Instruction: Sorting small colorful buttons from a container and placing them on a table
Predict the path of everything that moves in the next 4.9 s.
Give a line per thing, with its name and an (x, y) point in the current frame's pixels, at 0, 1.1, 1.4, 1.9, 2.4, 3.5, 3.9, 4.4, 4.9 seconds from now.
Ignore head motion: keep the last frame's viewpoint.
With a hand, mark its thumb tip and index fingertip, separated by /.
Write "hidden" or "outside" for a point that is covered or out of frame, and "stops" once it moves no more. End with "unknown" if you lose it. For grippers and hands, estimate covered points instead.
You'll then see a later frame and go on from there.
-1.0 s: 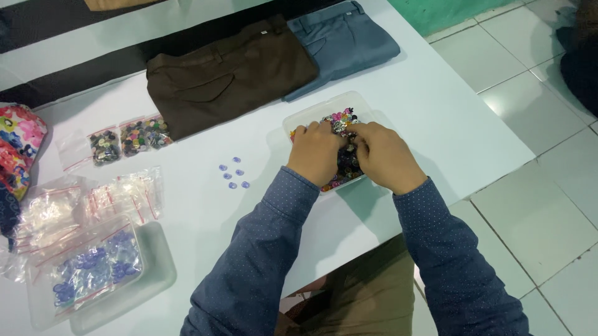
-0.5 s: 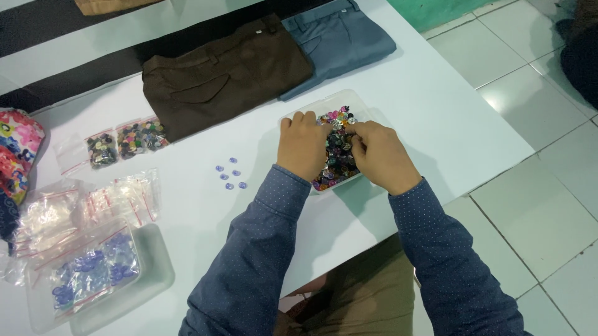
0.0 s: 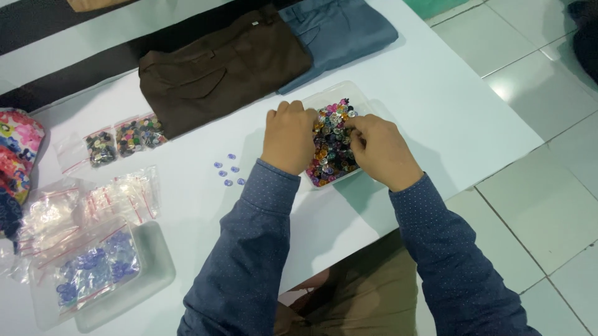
left hand: (303, 131)/(313, 124) (299, 137)/(308, 132) (306, 141)/(309, 144) (314, 131)/(317, 129) (309, 130)/(314, 122) (332, 146)/(329, 124) (320, 138)/(322, 131) (318, 128)/(325, 120) (342, 161)/(339, 148)
right hand: (356, 135)/(349, 125) (347, 133)/(341, 117) (349, 131)/(344, 121) (349, 130)/(347, 125) (348, 134)/(344, 124) (363, 150)/(366, 139) (350, 128)/(337, 120) (381, 113)/(371, 99) (378, 145)/(381, 133)

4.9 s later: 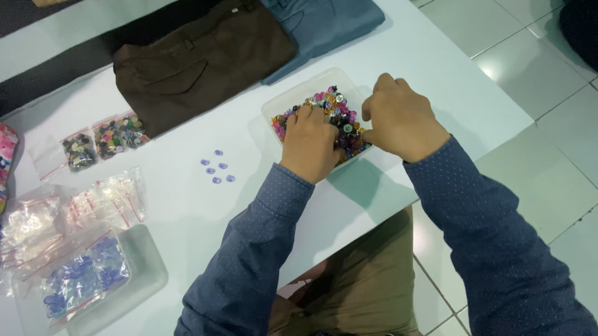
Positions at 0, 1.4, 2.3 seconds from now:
left hand: (333, 151)/(330, 139) (304, 133)/(308, 133) (306, 99)/(308, 91)
right hand: (369, 134)/(371, 121) (346, 126)/(341, 124) (322, 107)/(314, 89)

